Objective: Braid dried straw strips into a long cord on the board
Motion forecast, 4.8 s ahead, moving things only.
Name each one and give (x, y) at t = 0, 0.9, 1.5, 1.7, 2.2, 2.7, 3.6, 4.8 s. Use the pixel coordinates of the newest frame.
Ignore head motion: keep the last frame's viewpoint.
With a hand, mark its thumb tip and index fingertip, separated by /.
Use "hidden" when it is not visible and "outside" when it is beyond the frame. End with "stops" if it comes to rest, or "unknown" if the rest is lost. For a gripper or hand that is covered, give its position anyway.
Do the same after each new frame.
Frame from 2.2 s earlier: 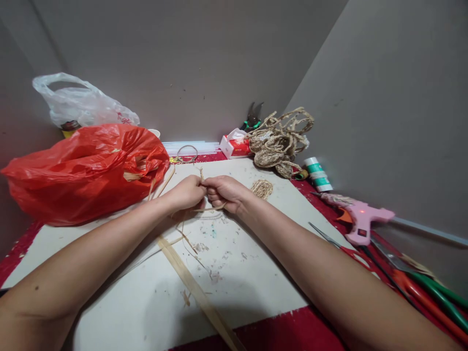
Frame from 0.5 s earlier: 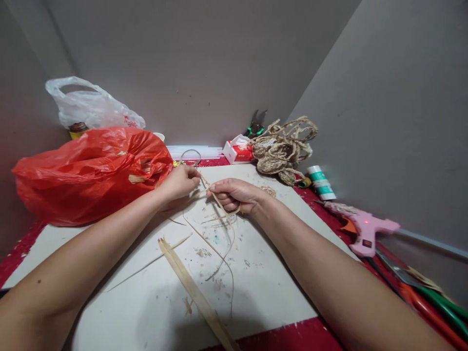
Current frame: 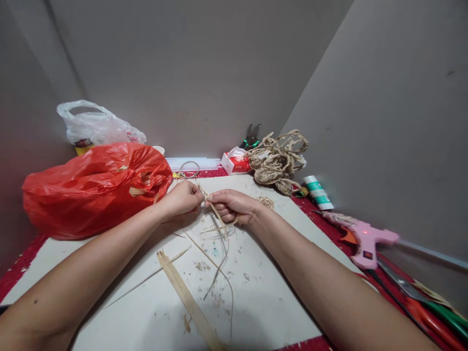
left hand: (203, 199)/(199, 205) (198, 232)/(197, 237) (202, 235)/(199, 239) (200, 225)/(199, 229) (203, 196)/(203, 195) (201, 204)/(200, 205) (211, 198)/(207, 201) (206, 200)/(202, 199)
right hand: (208, 201)/(208, 205) (212, 197)/(214, 201) (212, 196)/(215, 199) (213, 195)/(217, 198) (212, 197)/(215, 200) stops

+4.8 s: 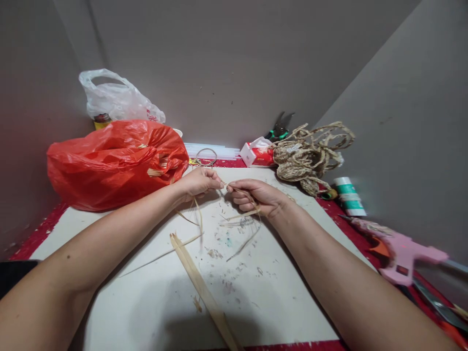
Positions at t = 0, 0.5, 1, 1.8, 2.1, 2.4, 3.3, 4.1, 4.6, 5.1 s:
braided straw cord with loose strands: (225, 185) (225, 186) (225, 187) (224, 196) (223, 197) (222, 196) (220, 193) (224, 192) stops
left hand: (224, 187)/(219, 186) (218, 189)/(218, 191) (223, 190)/(219, 191) (223, 194)/(218, 197) (222, 196)/(218, 197) (222, 195)/(219, 197) (223, 192)/(222, 192) (223, 195)/(223, 194) (228, 203)/(226, 203) (223, 187)/(219, 193)
right hand: (230, 188)/(233, 191) (230, 188)/(238, 189) (226, 189)/(232, 191) (223, 199)/(233, 205) (228, 200)/(231, 207) (227, 199)/(226, 209) (234, 173)/(238, 187) (223, 192)/(233, 198) (221, 197)/(232, 199) (225, 193)/(227, 195)

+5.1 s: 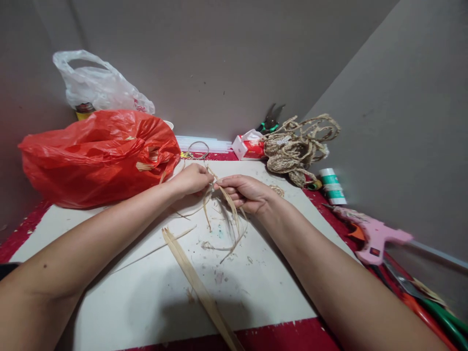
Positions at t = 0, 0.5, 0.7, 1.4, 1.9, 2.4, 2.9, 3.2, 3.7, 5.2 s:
left hand: (214, 181)/(210, 186) (214, 187)/(216, 192) (213, 188)/(215, 195) (215, 190)/(214, 192) (218, 191)/(211, 189) (219, 188)/(210, 186) (220, 189)/(215, 194) (215, 189)/(212, 192) (217, 197)/(218, 200) (215, 189)/(213, 196)
right hand: (217, 186)/(218, 188) (215, 189)/(217, 193) (215, 190)/(217, 197) (224, 190)/(223, 197) (218, 197)/(217, 206) (217, 182)/(227, 196) (213, 182)/(222, 194) (214, 184)/(226, 191) (212, 188)/(223, 190) (214, 195)/(225, 199)

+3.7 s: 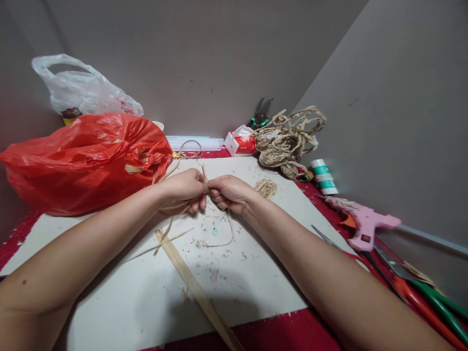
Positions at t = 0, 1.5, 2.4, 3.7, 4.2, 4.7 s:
wide flat straw strip: (197, 291) (197, 291) (197, 291) (191, 267) (197, 288) (206, 321)
left hand: (209, 195)/(210, 199) (207, 188)/(206, 195) (212, 191)/(208, 195) (203, 171)/(201, 175) (206, 163)/(206, 163) (202, 185)/(200, 188)
right hand: (204, 187)/(215, 188) (206, 194)/(217, 197) (193, 254)/(200, 262) (207, 276)/(206, 267) (179, 312)/(170, 302) outside

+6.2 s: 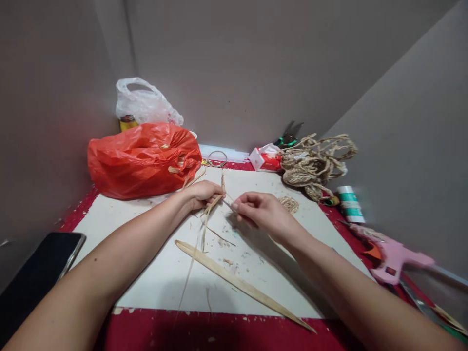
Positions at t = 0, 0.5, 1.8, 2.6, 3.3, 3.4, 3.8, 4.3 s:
wide flat straw strip: (241, 285) (184, 258) (229, 263) (200, 259) (196, 263) stops
right hand: (233, 205)/(238, 210) (197, 266)/(206, 267) (223, 208)/(229, 213) stops

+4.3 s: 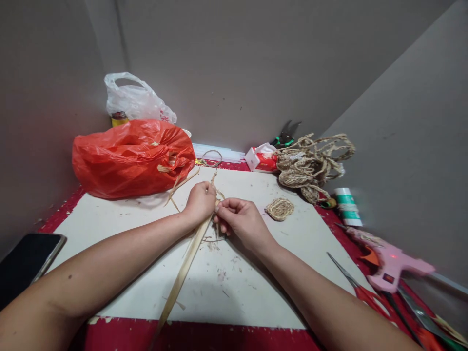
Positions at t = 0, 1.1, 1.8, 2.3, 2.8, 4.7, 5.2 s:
wide flat straw strip: (184, 270) (233, 213) (248, 265) (175, 263) (192, 297) stops
narrow split straw strip: hidden hidden hidden (186, 293) (248, 257) (199, 258) (197, 264)
small red-handled scissors: (358, 287) (358, 287) (358, 287) (358, 287) hidden (358, 287) (280, 224)
left hand: (215, 188)/(214, 197) (220, 190)/(218, 198) (221, 193)/(218, 199) (218, 195)/(217, 198) (222, 194)/(218, 200) stops
right hand: (212, 207)/(218, 214) (275, 172)/(280, 183) unknown

